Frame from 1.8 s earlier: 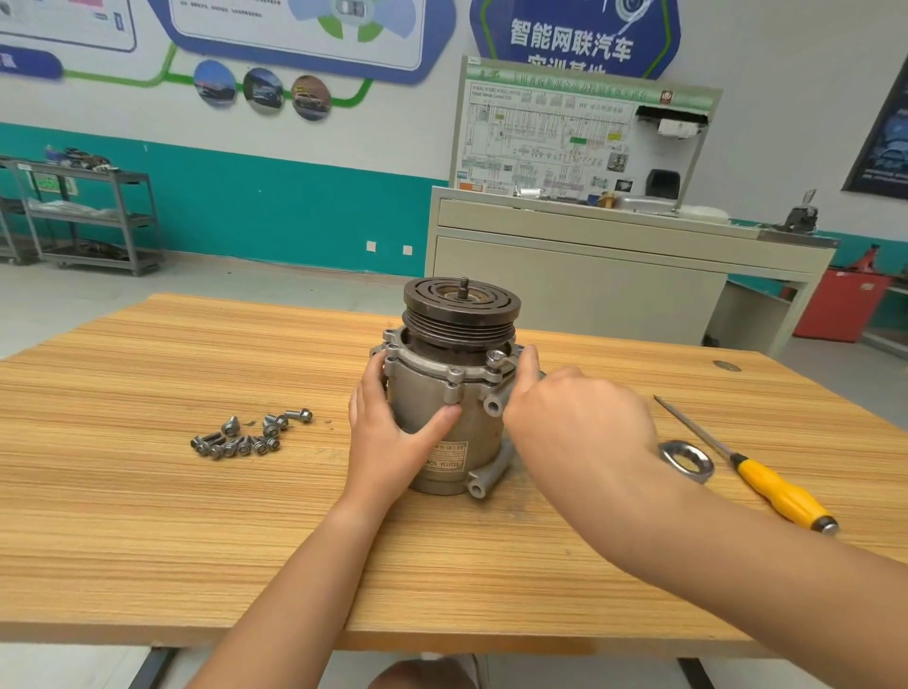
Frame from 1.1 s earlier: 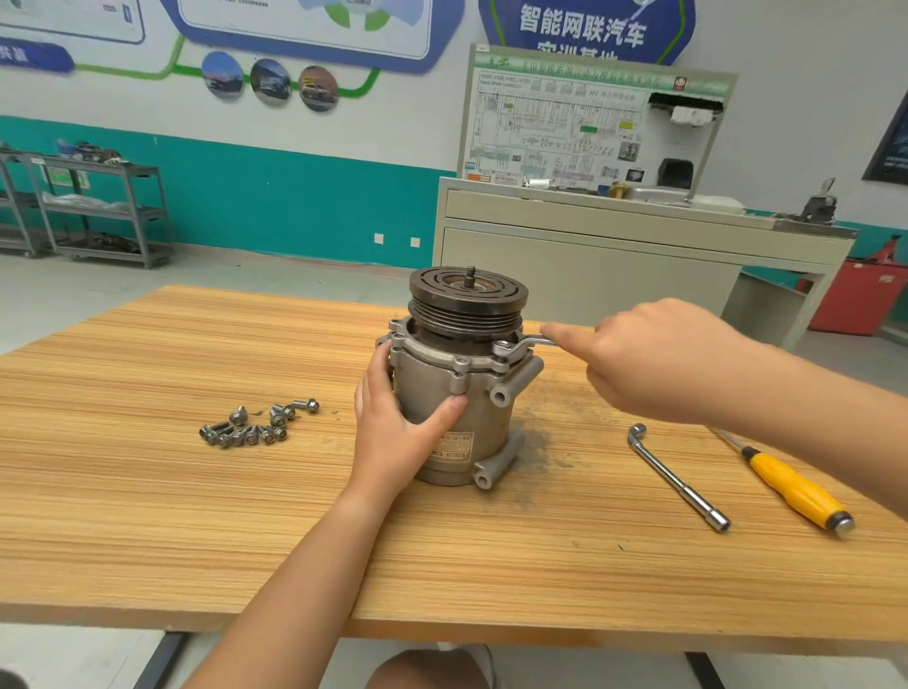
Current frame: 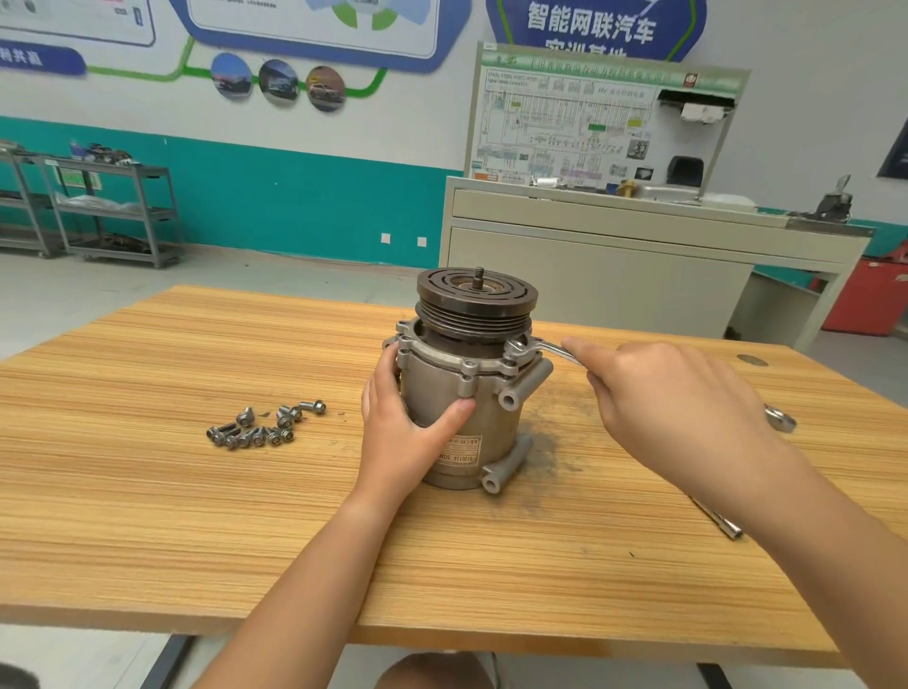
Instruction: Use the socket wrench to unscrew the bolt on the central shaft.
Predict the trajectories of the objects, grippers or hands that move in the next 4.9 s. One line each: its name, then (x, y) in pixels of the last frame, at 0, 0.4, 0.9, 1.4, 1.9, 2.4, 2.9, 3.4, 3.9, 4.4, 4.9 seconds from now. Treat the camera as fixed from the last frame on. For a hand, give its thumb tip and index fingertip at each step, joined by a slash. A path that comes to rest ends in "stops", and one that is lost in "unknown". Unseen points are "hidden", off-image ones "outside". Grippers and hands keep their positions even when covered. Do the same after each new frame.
silver offset ring wrench: (560, 351) (546, 344) (551, 315) (559, 354) (547, 344) (534, 325) (558, 350) (549, 344) (533, 327) (573, 339) (719, 403)
right hand: (595, 359)/(546, 307) (581, 340)/(533, 304) (567, 317)/(557, 305) (606, 365)/(572, 339) (593, 356)/(566, 361) (581, 335)/(559, 326) (609, 367)/(570, 342) (594, 352)/(557, 346) (580, 354)/(555, 336) (629, 354)/(562, 281) (577, 363)/(539, 319)

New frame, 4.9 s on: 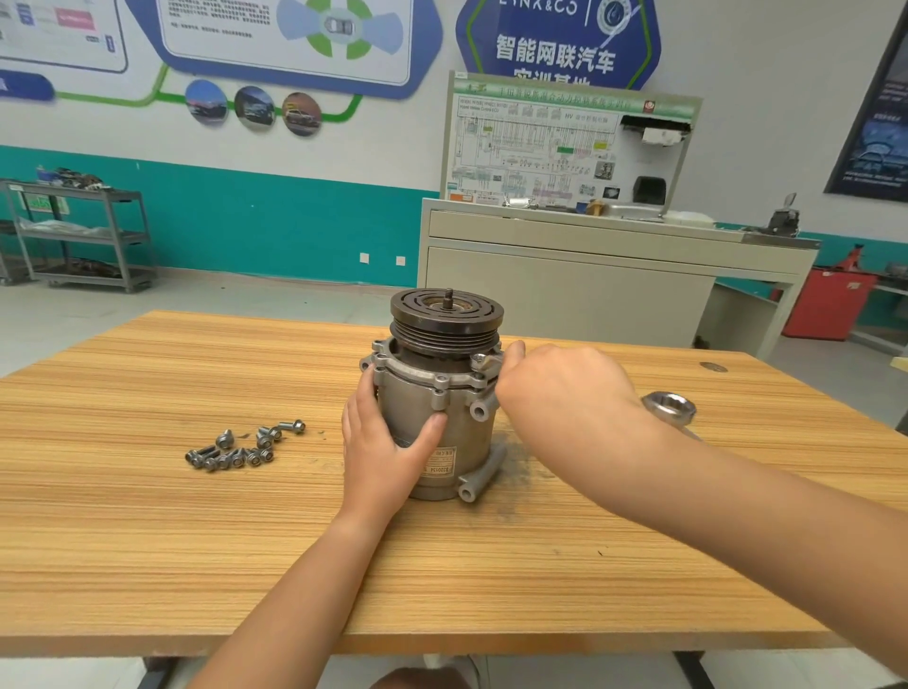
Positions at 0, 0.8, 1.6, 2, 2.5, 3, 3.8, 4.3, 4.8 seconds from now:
silver offset ring wrench: (664, 406) (519, 350) (528, 360) (660, 428) (504, 343) (530, 342) (516, 349) (535, 305) (658, 422)
right hand: (539, 374)/(504, 335) (561, 348)/(531, 338) (580, 379)/(527, 316) (533, 381)/(494, 335) (538, 338)/(515, 334) (577, 364)/(531, 301) (558, 338)/(525, 331) (561, 341)/(544, 297) (528, 376)/(502, 353)

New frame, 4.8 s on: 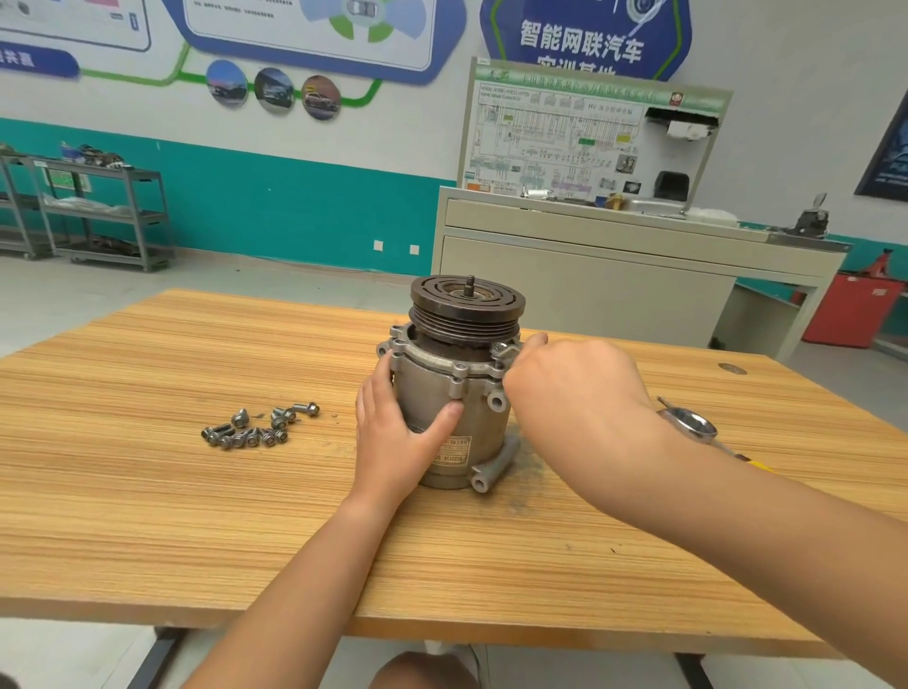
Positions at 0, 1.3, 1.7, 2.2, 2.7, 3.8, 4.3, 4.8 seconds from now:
silver offset ring wrench: (684, 420) (614, 315) (570, 415) (564, 418) (556, 423) (693, 430) (667, 435) (713, 481)
small steel bolt: (499, 351) (499, 351) (502, 350) (495, 304) (196, 398) hidden hidden hidden
left hand: (455, 404)/(391, 343) (466, 393)/(422, 325) (499, 344)/(518, 337) (486, 299)/(504, 293) (189, 401)/(190, 388) (383, 351)/(376, 327) (366, 339)/(366, 334) (387, 373)/(394, 365)
right hand: (550, 368)/(523, 343) (603, 321)/(589, 333) (545, 366)/(534, 376) (532, 376)/(534, 385) (528, 375)/(525, 381) (693, 428)/(697, 443) (665, 428)/(675, 429) (481, 404)/(541, 334)

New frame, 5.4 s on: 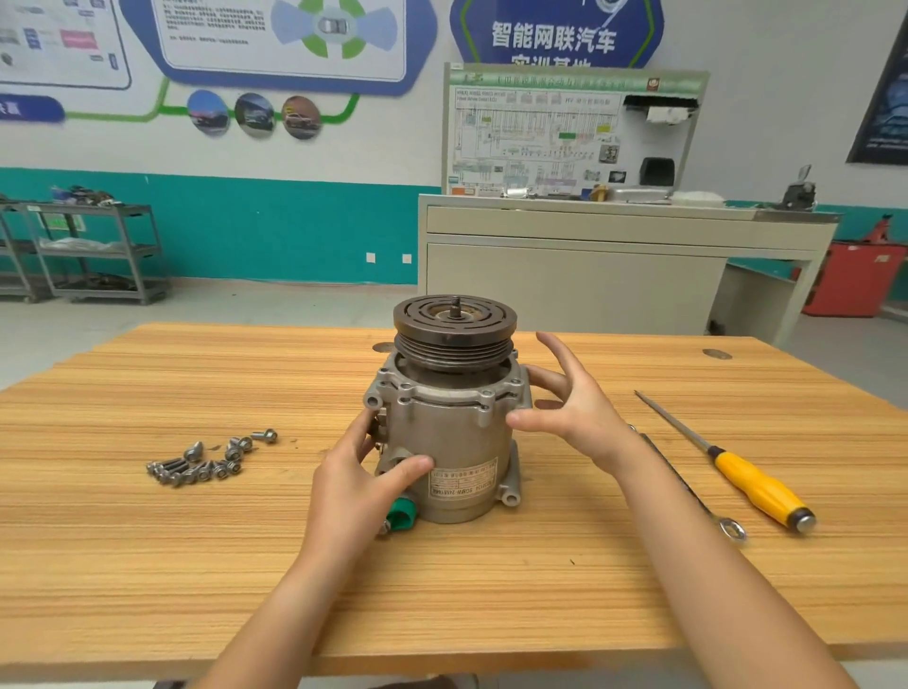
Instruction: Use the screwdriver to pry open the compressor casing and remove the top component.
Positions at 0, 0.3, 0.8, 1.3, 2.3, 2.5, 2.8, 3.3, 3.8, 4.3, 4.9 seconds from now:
yellow-handled screwdriver: (719, 456) (719, 456) (727, 458) (618, 524) (588, 424) (587, 451) (578, 479) (687, 548) (636, 490) (551, 514) (491, 497)
grey compressor casing: (450, 449) (459, 425) (465, 426) stops
left hand: (430, 461)/(372, 392) (447, 431)/(394, 379) (451, 437)/(399, 389) (454, 436)/(402, 384) stops
right hand: (498, 423)/(529, 329) (501, 404)/(534, 337) (738, 475)/(780, 495) (650, 579)/(645, 559) (633, 460)/(644, 401) (639, 492)/(651, 453) (595, 539)/(624, 514) (715, 615)/(699, 544) (645, 521)/(653, 444) (545, 576)/(569, 535) (437, 564)/(486, 475)

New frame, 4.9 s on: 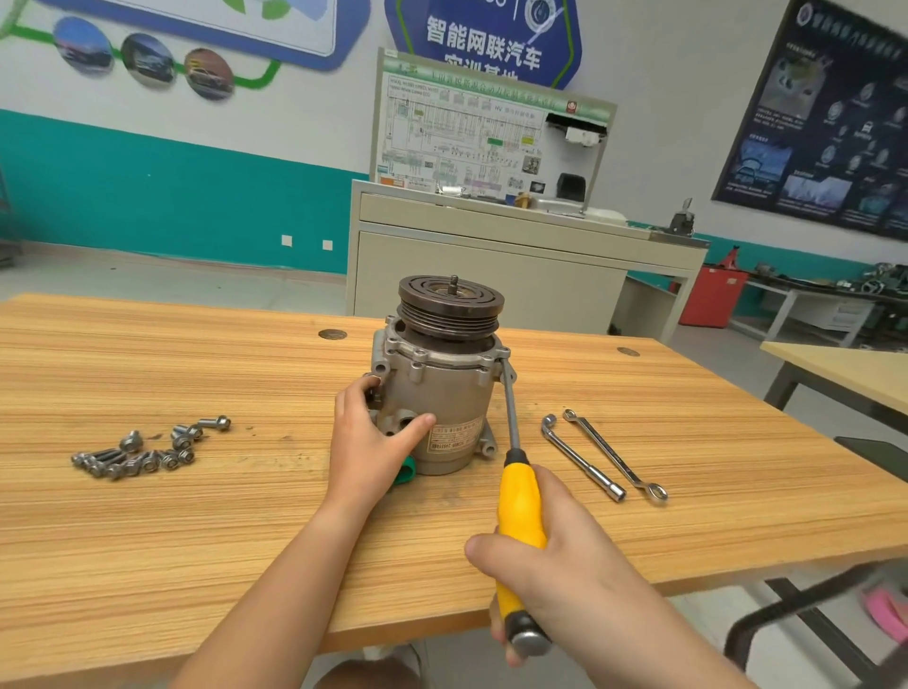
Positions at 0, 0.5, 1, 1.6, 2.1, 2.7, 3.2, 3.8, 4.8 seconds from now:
yellow-handled screwdriver: (516, 462) (493, 514) (667, 450) (650, 448) stops
grey compressor casing: (440, 411) (441, 407) (440, 410) (441, 410) (450, 412) (475, 412) stops
compressor top cover with pulley: (448, 317) (448, 317) (448, 317) (448, 317) (448, 317) (480, 330) (480, 324) (486, 305) (284, 419)
left hand: (428, 415)/(378, 371) (429, 414)/(378, 368) (426, 418)/(377, 371) (432, 419)/(346, 360) (455, 427)/(373, 373) (503, 337)/(448, 255) (495, 329)/(453, 262) (496, 293)/(459, 235) (285, 389)/(255, 313)
right hand: (458, 528)/(484, 449) (426, 603)/(466, 510) (665, 466)/(678, 470) (587, 407)/(616, 391) (457, 413)/(453, 368) (495, 334)/(505, 270) (489, 327)/(509, 259) (503, 288)/(518, 227) (264, 371)/(321, 309)

